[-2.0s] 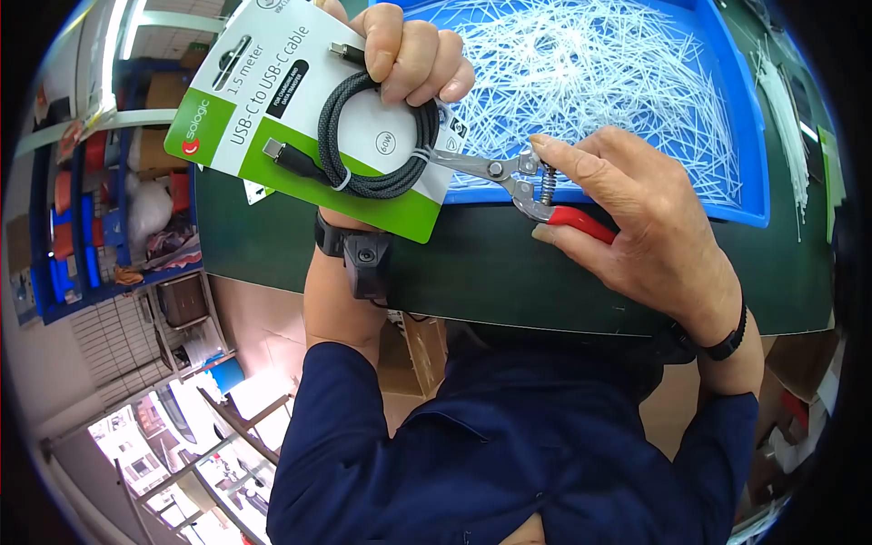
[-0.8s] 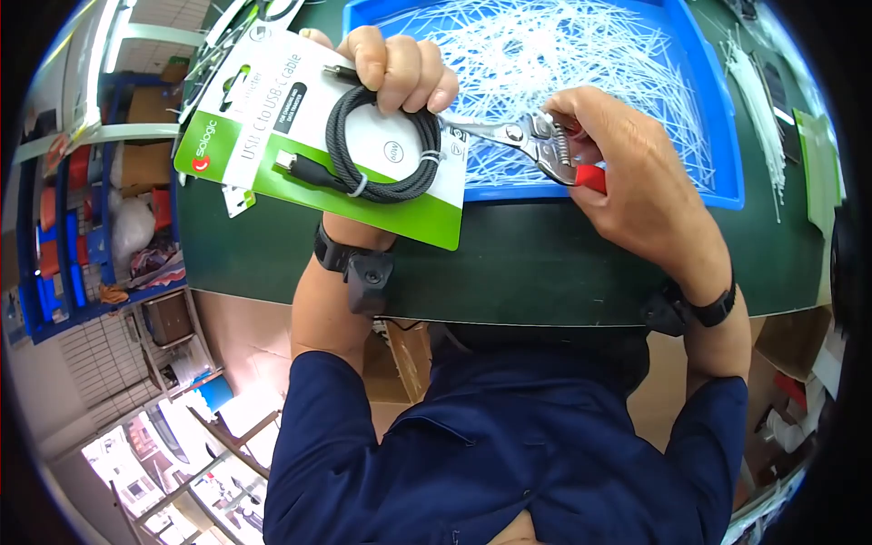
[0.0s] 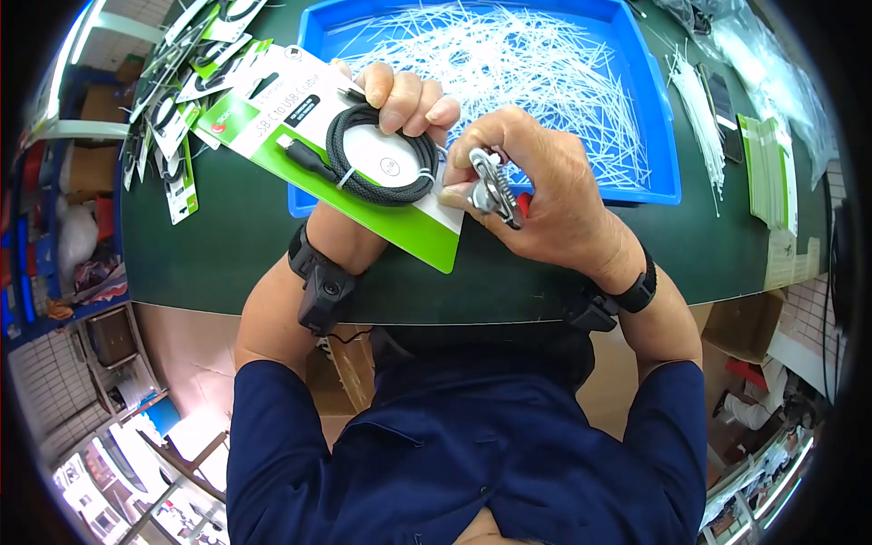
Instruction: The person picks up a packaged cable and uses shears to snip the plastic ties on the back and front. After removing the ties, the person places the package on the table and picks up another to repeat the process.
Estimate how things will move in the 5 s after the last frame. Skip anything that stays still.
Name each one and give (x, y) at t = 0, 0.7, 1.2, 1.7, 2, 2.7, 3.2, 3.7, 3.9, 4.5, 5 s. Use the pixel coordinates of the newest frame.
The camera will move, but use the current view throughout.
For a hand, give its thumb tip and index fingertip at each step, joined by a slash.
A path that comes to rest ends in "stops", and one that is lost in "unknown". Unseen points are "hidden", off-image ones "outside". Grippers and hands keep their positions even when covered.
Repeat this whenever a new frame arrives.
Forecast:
red-handled metal shears: (493, 188) (555, 114) (548, 105) (534, 111) (533, 114) (518, 115) (517, 108) (518, 83) (529, 71) (505, 83) (501, 79)
green and white USB-C cable package: (341, 150) (191, 342) hidden hidden hidden hidden hidden hidden hidden hidden hidden
green and white USB-C cable package: hidden (151, 129) (151, 129) (160, 105) (163, 136) (167, 125) (157, 111) (101, 67) (273, 30) (387, 38) (388, 50)
left hand: (347, 65)/(366, 104) (130, 349)/(162, 324) (137, 200)/(135, 201) (182, 137)/(173, 100) (167, 173)/(166, 125) (176, 164)/(186, 111) (149, 119)/(152, 96) (87, 70)/(95, 59) (216, 16)/outside (352, 24)/(376, 6) (367, 40)/(390, 17)
right hand: (451, 190)/(464, 160) (529, 134)/(523, 95) (526, 127)/(514, 91) (515, 135)/(510, 97) (518, 135)/(510, 92) (515, 134)/(514, 96) (498, 149)/(494, 80) (524, 137)/(524, 55) (532, 131)/(533, 42) (526, 135)/(526, 47) (512, 130)/(520, 44)

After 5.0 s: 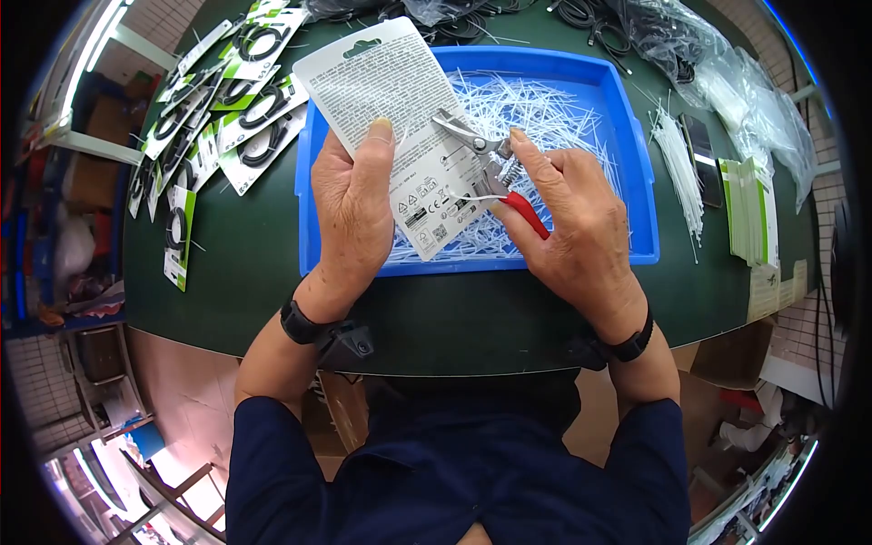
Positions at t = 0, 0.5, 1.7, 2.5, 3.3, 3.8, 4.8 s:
red-handled metal shears: (495, 163) (485, 184) (463, 207) (449, 203) (513, 163) (420, 254) (463, 228)
green and white USB-C cable package: (398, 136) (403, 157) (359, 145) (390, 146) (357, 88) (268, 191) (335, 211)
left hand: (379, 126)/(400, 100) (384, 132)/(401, 113) (328, 114)/(350, 97) (361, 128)/(393, 112) (304, 74)/(339, 70) (277, 96)/(301, 162) (338, 139)/(340, 170)
right hand: (503, 207)/(513, 133) (495, 223)/(498, 155) (487, 245)/(469, 174) (474, 246)/(460, 168) (509, 221)/(522, 131) (459, 291)/(421, 223) (454, 258)/(457, 202)

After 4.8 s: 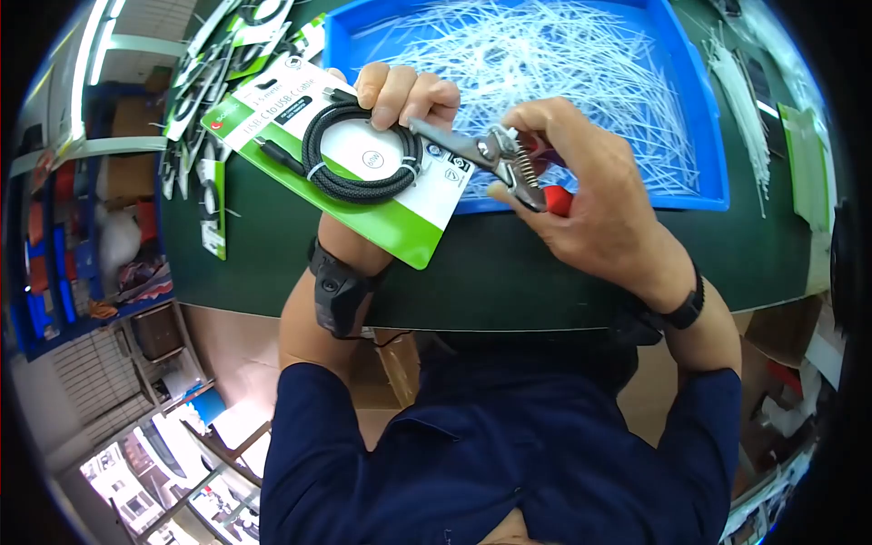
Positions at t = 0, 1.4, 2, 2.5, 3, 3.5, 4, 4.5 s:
red-handled metal shears: (507, 161) (584, 144) (577, 125) (581, 117) (585, 107) (589, 96) (552, 94) (529, 113)
green and white USB-C cable package: (347, 153) (208, 309) hidden hidden hidden hidden hidden hidden
green and white USB-C cable package: (211, 204) (211, 204) (211, 204) (236, 187) (289, 155) (421, 99) (485, 136) (474, 158)
left hand: (346, 75)/(353, 107) (164, 263)/(205, 288) (183, 296)/(189, 290) unknown
right hand: (499, 197)/(495, 128) (562, 143)/(550, 108) (557, 143)/(542, 90) unknown

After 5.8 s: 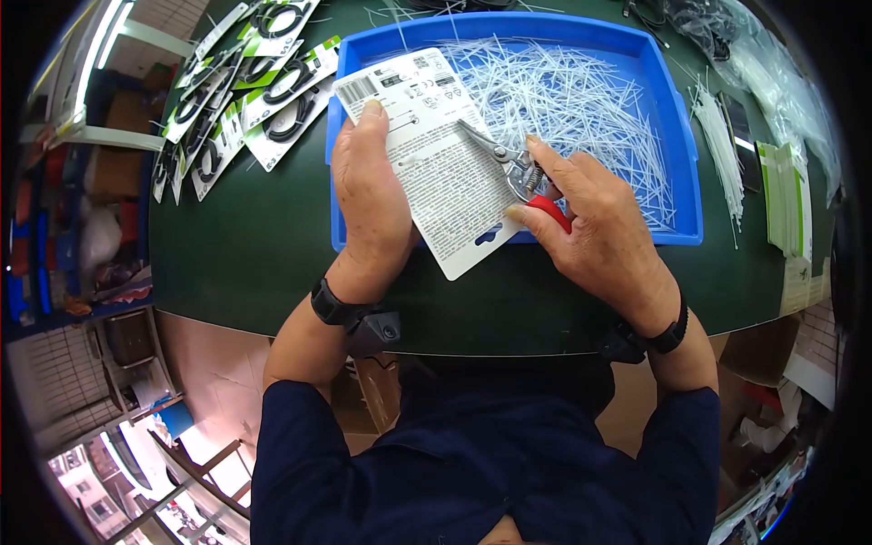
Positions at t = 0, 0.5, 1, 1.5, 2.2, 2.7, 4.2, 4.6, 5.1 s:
red-handled metal shears: (520, 173) (489, 199) (492, 197) (534, 162) (512, 191) (503, 187) (648, 177) (672, 214) (705, 222)
green and white USB-C cable package: (433, 161) (432, 159) (440, 157) (452, 136) (356, 154) (402, 160) (528, 206) (534, 212) (464, 175)
left hand: (362, 105)/(406, 102) (374, 106)/(416, 97) (385, 105)/(425, 95) (416, 84)/(435, 68) (373, 65)/(402, 112) (403, 62)/(463, 121) (552, 161)/(554, 156) (531, 125)/(535, 155) (413, 76)/(426, 115)
right hand: (520, 217)/(529, 138) (503, 244)/(496, 159) (503, 243)/(499, 160) (533, 214)/(544, 125) (525, 246)/(531, 151) (518, 250)/(528, 147) (573, 178)/(616, 133) (581, 187)/(630, 151) (599, 221)/(637, 166)

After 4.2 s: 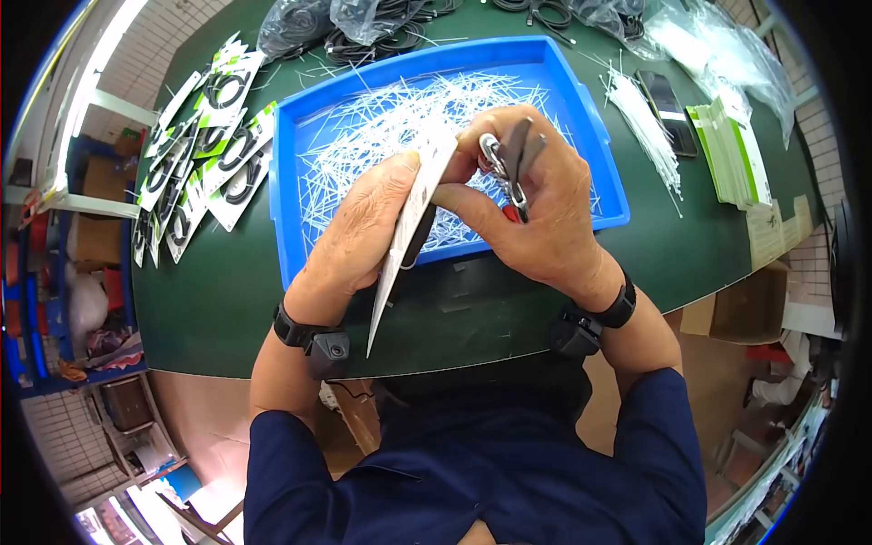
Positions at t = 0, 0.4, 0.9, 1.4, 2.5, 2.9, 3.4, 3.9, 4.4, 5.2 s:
red-handled metal shears: (507, 170) (531, 196) (552, 192) (488, 167) (469, 155) (449, 166) (427, 160) (414, 170) (414, 182) (395, 210)
green and white USB-C cable package: (411, 225) (421, 229) (355, 210) (222, 397) hidden hidden hidden hidden hidden hidden
green and white USB-C cable package: (238, 150) (238, 150) (238, 150) (238, 150) (243, 146) (184, 152) (314, 148) (332, 164) (329, 171) (339, 170)
green and white USB-C cable package: (241, 185) (241, 185) (241, 185) (241, 185) (244, 194) (227, 212) stops
left hand: (434, 182)/(444, 177) (411, 156)/(430, 180) (300, 143)/(324, 168) (168, 395)/(195, 384) (244, 162)/(228, 146) (174, 159)/(168, 148) (272, 140)/(277, 113) (304, 157)/(315, 127) (300, 159)/(314, 131) (298, 152)/(327, 131)
right hand: (439, 192)/(461, 142) (446, 197)/(470, 154) (457, 222)/(473, 165) (460, 190)/(452, 154) (452, 205)/(454, 149) (441, 213)/(440, 132) (449, 209)/(438, 121) (436, 212)/(424, 130) (432, 228)/(418, 154) (422, 252)/(395, 182)

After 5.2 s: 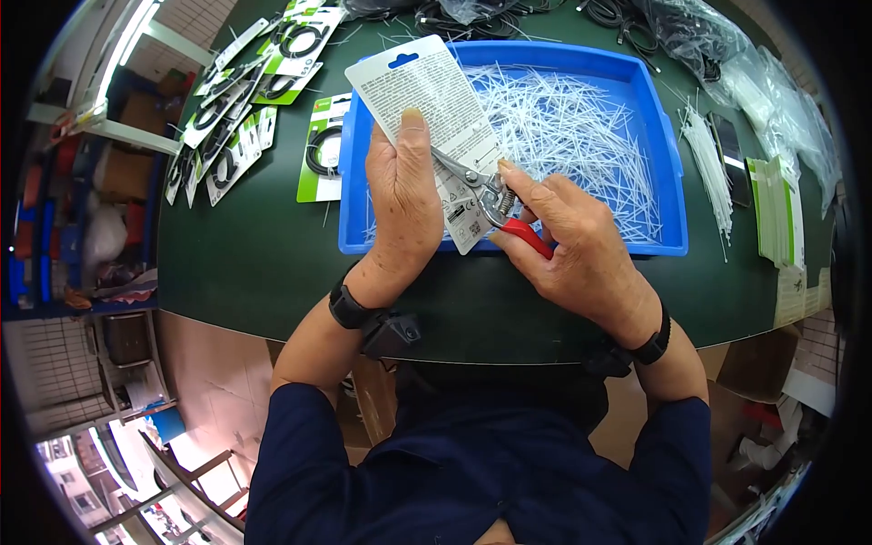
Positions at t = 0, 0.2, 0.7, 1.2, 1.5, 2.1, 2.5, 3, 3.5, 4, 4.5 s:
red-handled metal shears: (490, 195) (498, 192) (502, 190) (496, 195) (506, 189) (517, 184) (475, 231) (478, 240) (501, 222) (495, 242) (509, 246)
green and white USB-C cable package: (433, 140) (432, 134) (387, 124) (397, 135) (398, 120) (334, 141) (350, 164) (378, 174) (386, 175) (424, 207) (403, 209)
left hand: (408, 110)/(433, 98) (397, 104)/(418, 93) (328, 103)/(352, 86) (336, 114)/(365, 96) (353, 100)/(371, 82) (342, 74)/(364, 120) (373, 73)/(377, 144) (374, 85)/(393, 167) (372, 100)/(401, 163) (428, 161)/(438, 173) (427, 169)/(435, 182)
right hand: (507, 243)/(499, 167) (518, 234)/(509, 157) (521, 232)/(509, 159) (515, 234)/(505, 167) (522, 228)/(517, 159) (529, 234)/(524, 147) (504, 271)/(483, 198) (513, 274)/(489, 210) (532, 247)/(509, 194) (487, 238)/(494, 205) (482, 235)/(492, 212)

